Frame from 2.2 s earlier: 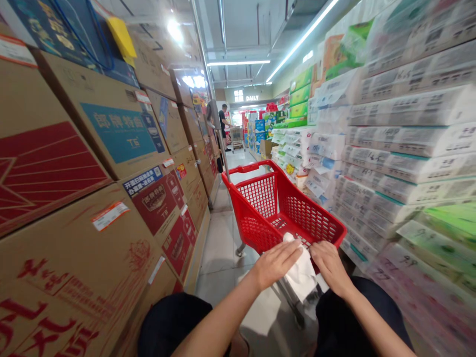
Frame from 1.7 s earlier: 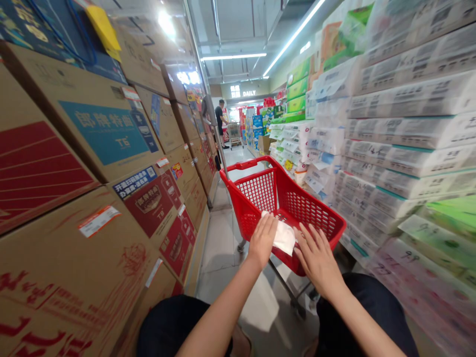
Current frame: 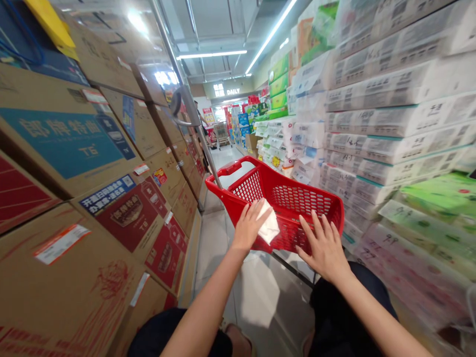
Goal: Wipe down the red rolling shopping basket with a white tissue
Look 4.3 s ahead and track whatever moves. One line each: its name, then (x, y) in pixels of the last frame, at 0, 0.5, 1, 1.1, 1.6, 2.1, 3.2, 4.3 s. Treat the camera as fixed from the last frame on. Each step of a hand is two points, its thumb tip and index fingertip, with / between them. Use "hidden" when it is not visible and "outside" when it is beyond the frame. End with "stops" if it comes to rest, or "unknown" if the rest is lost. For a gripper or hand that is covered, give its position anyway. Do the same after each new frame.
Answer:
red rolling shopping basket: (277, 207) (280, 208) (281, 209) (282, 209) (282, 209) (284, 211) (286, 212) (282, 211)
white tissue: (268, 224) (277, 228) (296, 238) (290, 233) (254, 220) (252, 214) (282, 234) (290, 238)
left hand: (262, 222)/(275, 210) (268, 223)/(279, 211) (285, 232)/(298, 220) (283, 229)/(295, 217) (248, 218)/(260, 206) (243, 213)/(251, 199) (272, 227)/(283, 215) (276, 236)/(288, 221)
right hand: (300, 244)/(301, 219) (304, 249)/(301, 223) (316, 250)/(310, 224) (319, 248)/(313, 224) (305, 241)/(302, 218) (300, 245)/(299, 220) (303, 250)/(301, 222) (297, 251)/(296, 223)

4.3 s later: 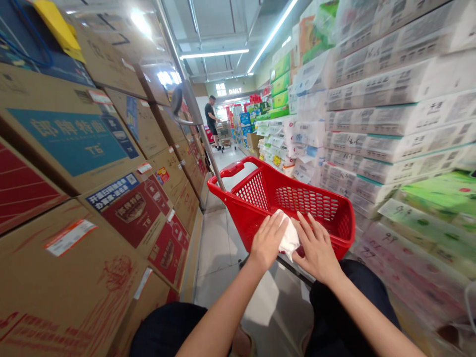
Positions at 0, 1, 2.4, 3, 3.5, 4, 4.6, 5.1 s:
white tissue: (288, 235) (277, 224) (310, 241) (298, 233) (266, 224) (303, 240) (267, 226) (269, 226)
left hand: (275, 232)/(286, 218) (265, 220)/(270, 207) (297, 235)/(303, 219) (273, 229)/(274, 202) (263, 219)/(266, 202) (259, 228)/(264, 208) stops
right hand: (295, 247)/(294, 220) (294, 246)/(292, 219) (317, 255)/(322, 228) (303, 246)/(308, 222) (263, 235)/(269, 209) (317, 253)/(304, 229) (275, 233)/(268, 212) (278, 233)/(268, 213)

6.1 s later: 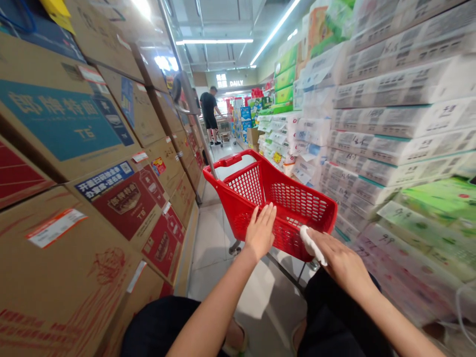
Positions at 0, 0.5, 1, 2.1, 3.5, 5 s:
red rolling shopping basket: (271, 204) (265, 202) (259, 202) (254, 203) (252, 202) (253, 206)
white tissue: (311, 245) (300, 247) (287, 250) (280, 242) (299, 219) (282, 230)
left hand: (269, 232)/(277, 209) (276, 238)/(282, 212) (259, 245)/(268, 217) (260, 245)/(267, 216) (271, 245)/(259, 218) (264, 249)/(260, 224)
right hand: (323, 253)/(307, 232) (310, 256)/(297, 234) (300, 256)/(283, 238) (294, 267)/(274, 238) (307, 227)/(295, 217) (290, 245)/(284, 235)

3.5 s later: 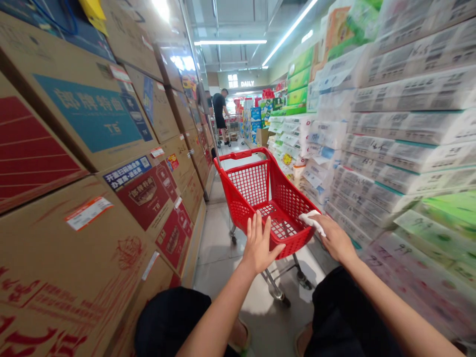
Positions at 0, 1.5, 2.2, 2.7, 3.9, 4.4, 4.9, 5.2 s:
red rolling shopping basket: (263, 201) (265, 205) (265, 205) (266, 205) (264, 203) (259, 206) (271, 210) (284, 206)
white tissue: (311, 221) (295, 231) (297, 227) (279, 239) (297, 228) (275, 245) (272, 225) (266, 232)
left hand: (282, 244)/(271, 217) (275, 247)/(272, 223) (278, 247)/(274, 224) (272, 248)/(272, 222) (278, 248)/(275, 222) (246, 231)/(242, 211) (257, 245)/(250, 219) (255, 238)/(252, 216)
right hand: (319, 230)/(307, 218) (302, 246)/(296, 235) (310, 244)/(300, 224) (282, 260)/(270, 240) (310, 233)/(293, 228) (285, 251)/(269, 242) (284, 232)/(268, 222) (282, 244)/(263, 229)

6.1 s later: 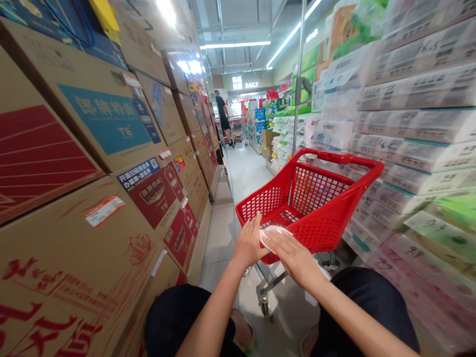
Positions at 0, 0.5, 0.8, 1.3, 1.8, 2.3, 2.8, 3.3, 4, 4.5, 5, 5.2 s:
red rolling shopping basket: (303, 205) (301, 203) (297, 202) (292, 201) (295, 206) (294, 204) (295, 204) (290, 207) (287, 206) (286, 207) (284, 209) (282, 210)
white tissue: (272, 235) (277, 232) (300, 211) (283, 217) (285, 213) (279, 216) (292, 209) (305, 202) (312, 198) (297, 206) (315, 200) (318, 202)
left hand: (267, 243)/(259, 214) (268, 243)/(264, 214) (272, 243)/(270, 218) (262, 240)/(271, 222) (244, 234)/(255, 220) (269, 236)/(271, 212) (268, 240)/(271, 216) (257, 240)/(261, 216) (274, 238)/(277, 214) (289, 235)/(290, 208) (291, 232)/(293, 209) (296, 233)/(298, 208)
right hand: (283, 252)/(265, 237) (282, 253)/(262, 236) (309, 229)/(293, 211) (290, 227)/(276, 218) (294, 218)/(281, 211) (289, 227)/(274, 213) (300, 219)/(287, 208) (315, 215)/(300, 201) (326, 207)/(311, 195) (310, 223)/(293, 208) (327, 220)/(309, 204) (334, 220)/(316, 205)

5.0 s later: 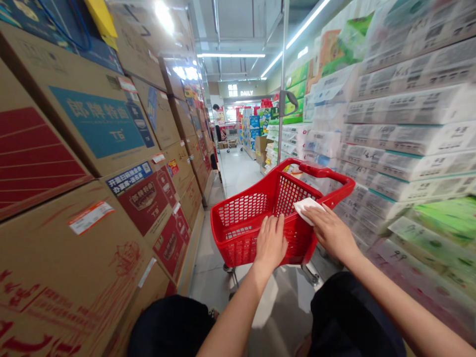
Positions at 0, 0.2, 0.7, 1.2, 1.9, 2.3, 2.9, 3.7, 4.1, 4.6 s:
red rolling shopping basket: (277, 215) (275, 216) (275, 218) (276, 218) (285, 216) (288, 216) (290, 215) stops
white tissue: (306, 207) (309, 209) (300, 210) (299, 211) (292, 217) (283, 225) (274, 229) (288, 223) (264, 236) (289, 226)
left hand: (284, 239)/(285, 216) (289, 240)/(291, 214) (289, 245)/(292, 217) (292, 247)/(296, 218) (270, 251)/(273, 224) (275, 252)/(276, 224) (257, 253)/(257, 226) (255, 255)/(257, 226) (254, 258)/(256, 228) (260, 260)/(261, 230)
right hand: (318, 227)/(301, 211) (324, 227)/(307, 212) (316, 224)/(298, 210) (313, 225)/(298, 210) (304, 227)/(289, 215) (296, 239)/(281, 222) (290, 246)/(271, 227) (301, 240)/(282, 223) (278, 254)/(259, 234) (302, 245)/(286, 225)

